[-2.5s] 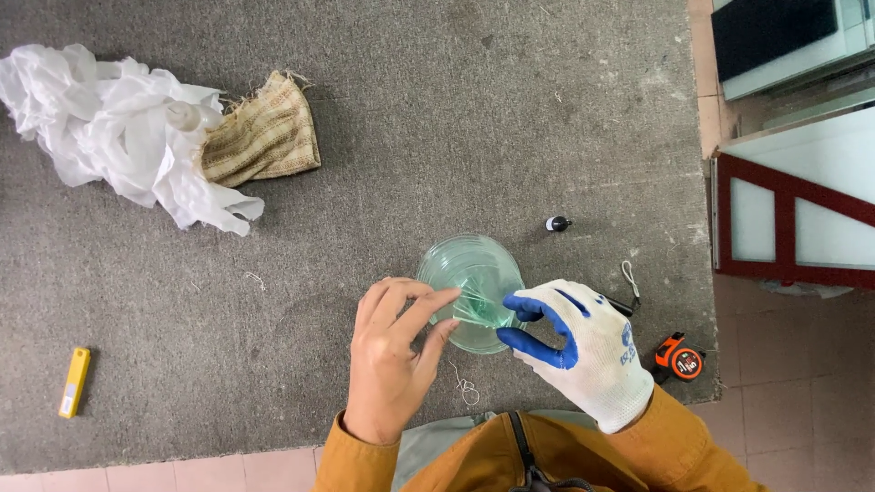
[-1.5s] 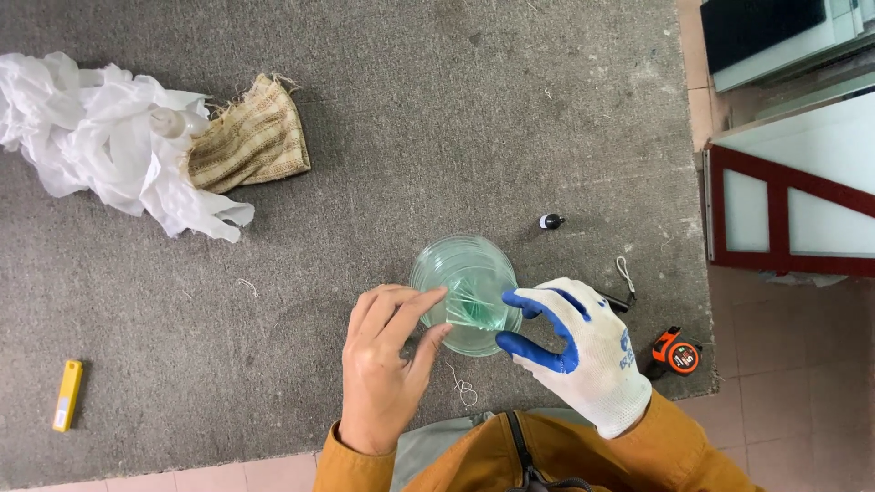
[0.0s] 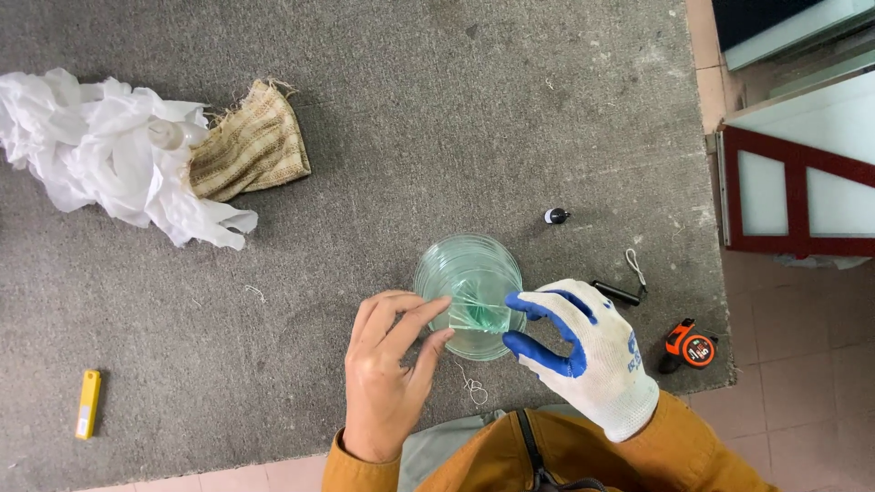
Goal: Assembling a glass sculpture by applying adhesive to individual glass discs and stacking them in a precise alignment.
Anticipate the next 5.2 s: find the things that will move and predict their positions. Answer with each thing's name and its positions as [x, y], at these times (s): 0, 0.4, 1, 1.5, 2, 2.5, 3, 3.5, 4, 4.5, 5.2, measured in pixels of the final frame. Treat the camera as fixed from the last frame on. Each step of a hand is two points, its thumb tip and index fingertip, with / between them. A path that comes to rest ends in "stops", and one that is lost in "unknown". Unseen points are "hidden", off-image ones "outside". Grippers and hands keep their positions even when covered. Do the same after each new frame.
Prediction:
black UV flashlight: [615, 292] [615, 292] [615, 292] [615, 292] [615, 292] [615, 292] [615, 292] [615, 292] [614, 290] [613, 289] [638, 467]
left hand: [446, 324]/[446, 295] [446, 324]/[447, 296] [451, 329]/[442, 294] [451, 326]/[448, 296] [451, 325]/[449, 295] [451, 323]/[451, 296] [452, 324]/[451, 295] [453, 326]/[449, 295] [455, 341]/[430, 293] [348, 376]/[338, 355] outside/[618, 452]
right hand: [506, 336]/[511, 299] [506, 336]/[512, 298] [508, 340]/[515, 293] [508, 336]/[515, 295] [509, 335]/[515, 296] [510, 335]/[514, 296] [509, 334]/[515, 297] [511, 335]/[517, 296] [561, 324]/[575, 272] [613, 311]/[621, 281] [614, 476]/[608, 445]

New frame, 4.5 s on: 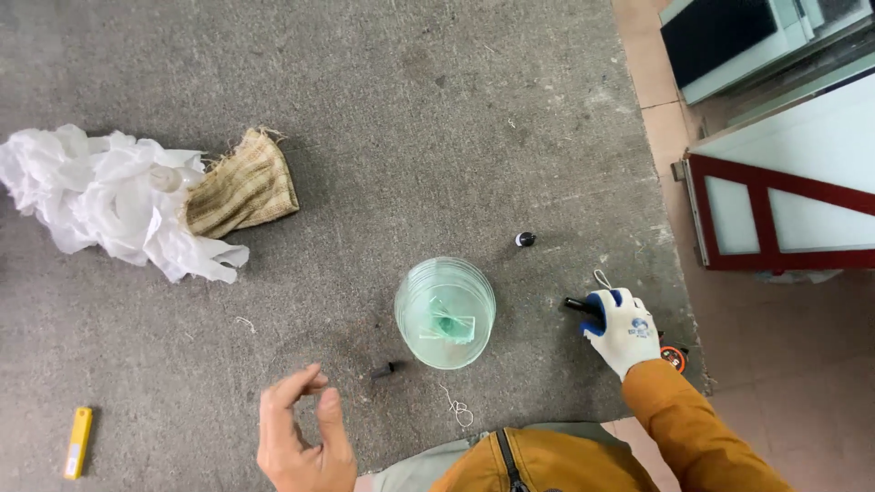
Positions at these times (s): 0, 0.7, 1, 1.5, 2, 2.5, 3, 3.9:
black UV flashlight: [587, 307] [598, 468] [586, 470] [615, 384] [569, 368] [493, 354] [480, 357] [530, 365]
left hand: [325, 388]/[316, 370] outside/[567, 442] [573, 470]/[562, 456] [522, 464]/[452, 396] [473, 389]/[400, 357] [468, 345]/[395, 317] [466, 342]/[397, 323] [451, 351]/[394, 314]
right hand: [588, 329]/[593, 300] [573, 472]/[566, 443] [616, 460]/[567, 455] [664, 405]/[618, 358] [607, 393]/[571, 346] [507, 389]/[503, 339] [480, 373]/[479, 346] [540, 379]/[532, 357]

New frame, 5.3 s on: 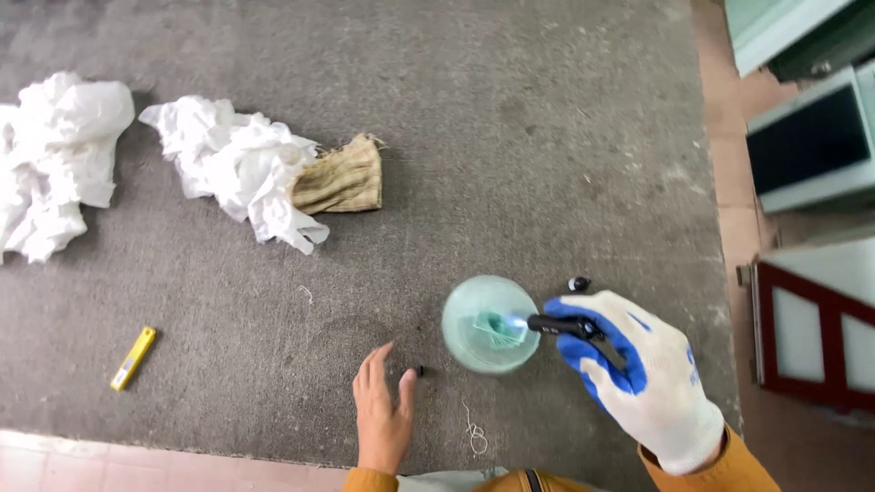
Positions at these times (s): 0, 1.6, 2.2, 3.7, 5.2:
black UV flashlight: [563, 325] [540, 319] [522, 324] stops
left hand: [409, 374]/[391, 349] [406, 409]/[363, 389] stops
right hand: [581, 348]/[558, 307] [546, 336]/[539, 310] [536, 344]/[528, 313] [530, 349]/[519, 316] [528, 345]/[520, 313]

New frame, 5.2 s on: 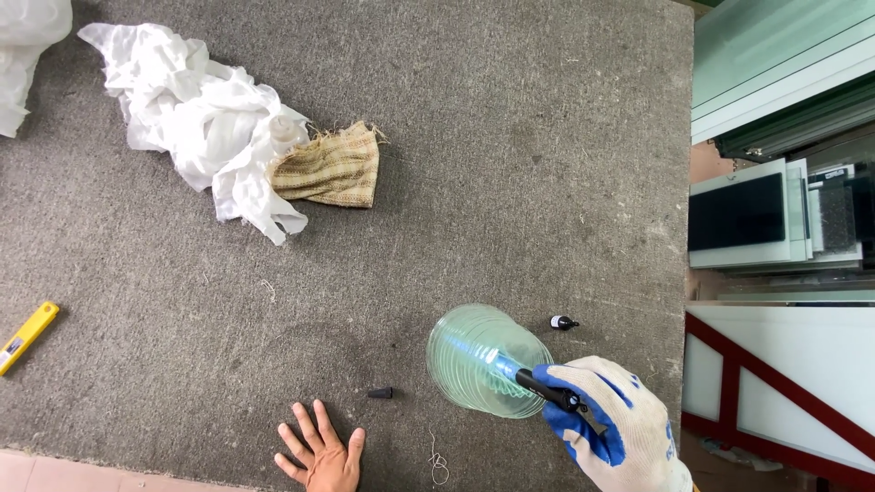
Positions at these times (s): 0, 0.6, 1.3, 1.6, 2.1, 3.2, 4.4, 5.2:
black UV flashlight: [548, 390] [552, 390] [555, 397] [554, 392] [553, 384] [555, 390] [576, 406] [571, 405]
left hand: [361, 429]/[315, 404] [362, 429]/[315, 404] [364, 430]/[315, 405] [364, 428]/[315, 404] [365, 430]/[317, 405] [365, 430]/[317, 405] [507, 384]/[505, 354] [502, 377]/[506, 355]
right hand: [559, 413]/[547, 372] [570, 414]/[548, 374] [573, 427]/[552, 381] [573, 422]/[552, 376] [573, 401]/[551, 367] [580, 413]/[559, 372] [535, 408]/[549, 370] [532, 407]/[545, 373]

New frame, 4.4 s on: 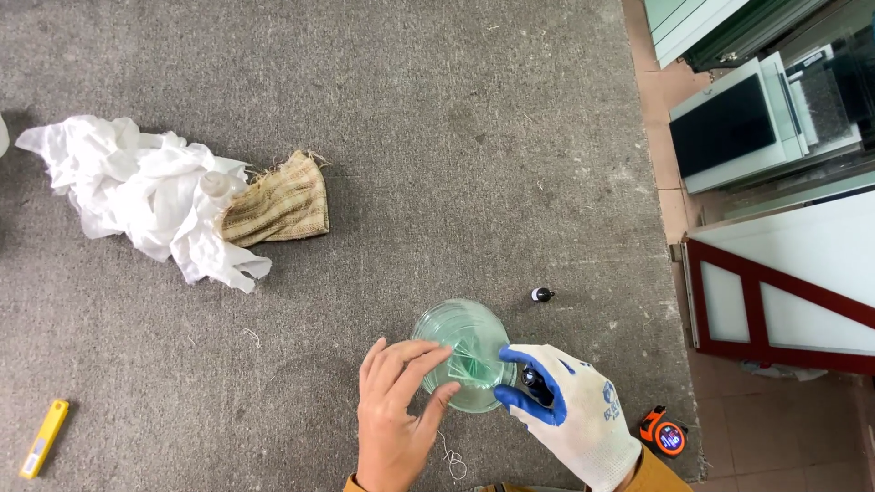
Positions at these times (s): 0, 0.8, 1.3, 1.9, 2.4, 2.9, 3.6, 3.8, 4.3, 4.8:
black UV flashlight: [536, 383] [532, 382] [557, 361] [527, 387] [517, 384] [509, 382] [506, 383] [498, 382] stops
left hand: [456, 381]/[449, 351] [451, 375]/[450, 352] [451, 376]/[450, 352] [449, 375]/[448, 352] [450, 374]/[451, 352] [405, 380]/[400, 348] [409, 425]/[383, 383] stops
right hand: [498, 394]/[503, 354] [496, 393]/[501, 357] [551, 378]/[530, 349] [531, 398]/[513, 370] [512, 396]/[501, 371] [517, 406]/[494, 369] [517, 398]/[491, 368] [502, 399]/[484, 367] [505, 397]/[490, 361] [511, 401]/[495, 357]

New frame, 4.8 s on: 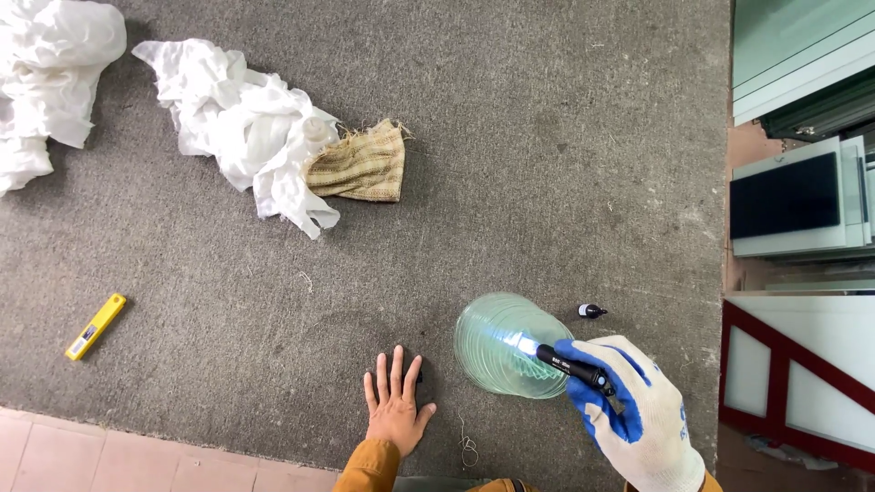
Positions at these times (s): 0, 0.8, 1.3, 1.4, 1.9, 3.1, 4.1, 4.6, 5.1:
black UV flashlight: [573, 368] [595, 374] [643, 395] [622, 387] [574, 361] [563, 352] [557, 353] [557, 357] [568, 368]
left hand: [432, 405]/[417, 357] [436, 403]/[415, 356] [432, 425]/[420, 364] [429, 431]/[419, 368] [406, 434]/[418, 367] [417, 425]/[414, 369] [405, 430]/[417, 364] [404, 431]/[416, 365] [510, 361]/[516, 329]
right hand: [583, 389]/[567, 347] [610, 392]/[595, 354] [638, 423]/[640, 375] [620, 419]/[617, 369] [572, 370]/[572, 347] [559, 371]/[559, 334] [557, 378]/[554, 333] [559, 383]/[555, 336] [571, 397]/[565, 346]

